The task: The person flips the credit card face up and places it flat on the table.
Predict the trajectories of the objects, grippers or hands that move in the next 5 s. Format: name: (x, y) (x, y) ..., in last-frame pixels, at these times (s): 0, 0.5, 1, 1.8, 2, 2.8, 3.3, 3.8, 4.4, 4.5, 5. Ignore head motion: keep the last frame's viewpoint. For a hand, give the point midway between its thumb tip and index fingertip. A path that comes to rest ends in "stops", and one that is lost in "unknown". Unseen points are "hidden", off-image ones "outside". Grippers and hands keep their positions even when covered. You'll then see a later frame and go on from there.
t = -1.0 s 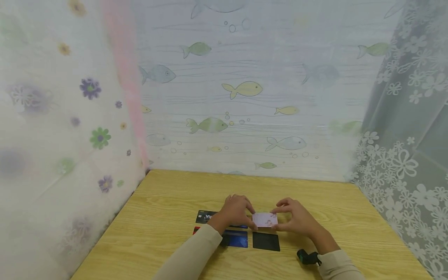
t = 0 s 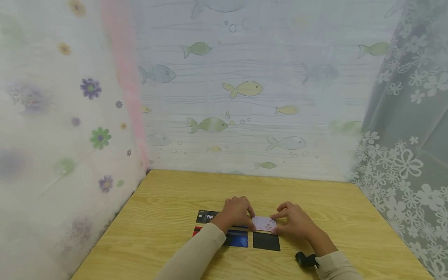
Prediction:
red and white card with red back: (197, 230) (197, 230) (197, 230) (197, 230) (197, 230) (197, 230) (203, 237) stops
left hand: (254, 224) (254, 226) (255, 225) (224, 211) (215, 212) (195, 232) (195, 235) stops
right hand: (268, 224) (268, 225) (268, 225) (257, 216) (248, 217) (217, 233) (212, 238) stops

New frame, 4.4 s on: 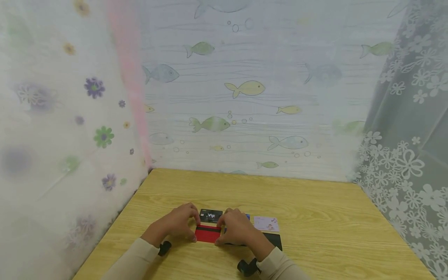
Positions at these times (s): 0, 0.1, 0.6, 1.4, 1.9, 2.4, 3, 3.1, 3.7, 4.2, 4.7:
red and white card with red back: (207, 234) (207, 234) (207, 234) (207, 229) (208, 226) (208, 226) (207, 225) (207, 225) (206, 221) stops
left hand: (196, 233) (196, 233) (196, 235) (197, 226) (201, 222) (203, 220) (203, 216) (203, 217) (202, 224) (202, 228) (199, 228)
right hand: (213, 238) (213, 238) (213, 237) (208, 234) (204, 228) (201, 224) (202, 222) (202, 222) (205, 219) (205, 217) (208, 220)

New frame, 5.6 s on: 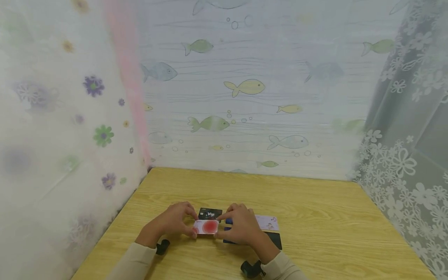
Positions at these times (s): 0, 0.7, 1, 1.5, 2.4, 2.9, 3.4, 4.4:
left hand: (196, 229) (196, 231) (196, 231) (196, 231) (199, 229) (211, 229) (220, 230) (224, 237)
right hand: (212, 228) (212, 233) (213, 234) (213, 234) (215, 233) (226, 232) (239, 231) (244, 238)

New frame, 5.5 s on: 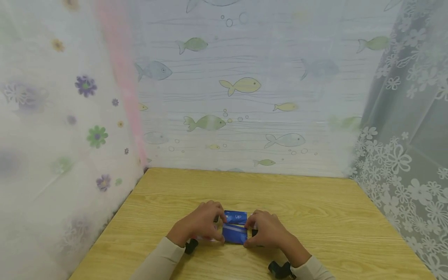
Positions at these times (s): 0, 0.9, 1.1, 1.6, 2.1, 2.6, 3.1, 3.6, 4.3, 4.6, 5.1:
blue VIP card: (234, 234) (237, 226) (237, 226) (237, 223) (238, 220) (238, 220) (236, 223) (235, 230) (234, 233) stops
left hand: (224, 232) (233, 223) (235, 222) (235, 224) (233, 229) (231, 227) (225, 228) (222, 232) (221, 234) stops
right hand: (242, 237) (234, 229) (234, 227) (234, 222) (235, 221) (237, 219) (239, 220) (240, 230) (241, 236) stops

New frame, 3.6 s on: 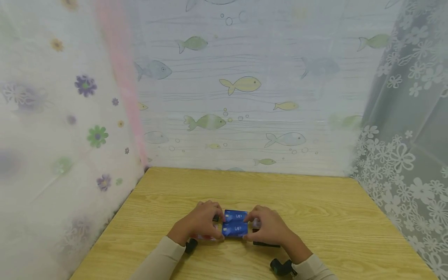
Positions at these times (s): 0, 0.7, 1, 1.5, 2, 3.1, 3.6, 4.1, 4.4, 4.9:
blue VIP card: (235, 229) (235, 233) (235, 234) (235, 234) (237, 239) stops
black VIP card: (263, 243) (263, 243) (263, 243) (263, 243) (263, 243) (266, 237) (266, 238) (266, 237) (265, 237) (268, 234)
left hand: (222, 231) (222, 234) (222, 235) (222, 235) (225, 230) (253, 239) (252, 239) (253, 238) (252, 240) (257, 233)
right hand: (241, 230) (241, 235) (241, 236) (241, 236) (244, 227) (272, 238) (272, 239) (271, 238) (271, 238) (266, 237)

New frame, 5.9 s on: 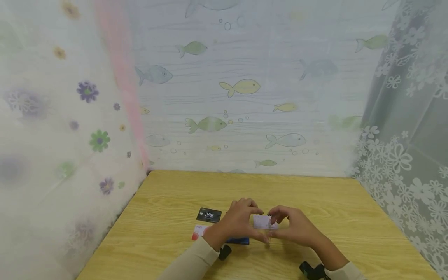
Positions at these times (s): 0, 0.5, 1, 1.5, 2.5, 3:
black VIP card: (270, 226) (269, 222) (268, 225) (267, 233) (267, 238) (267, 238)
left hand: (265, 226) (264, 232) (258, 233) (254, 238) stops
right hand: (266, 224) (266, 222) (268, 224) (273, 233) (273, 240) (273, 239)

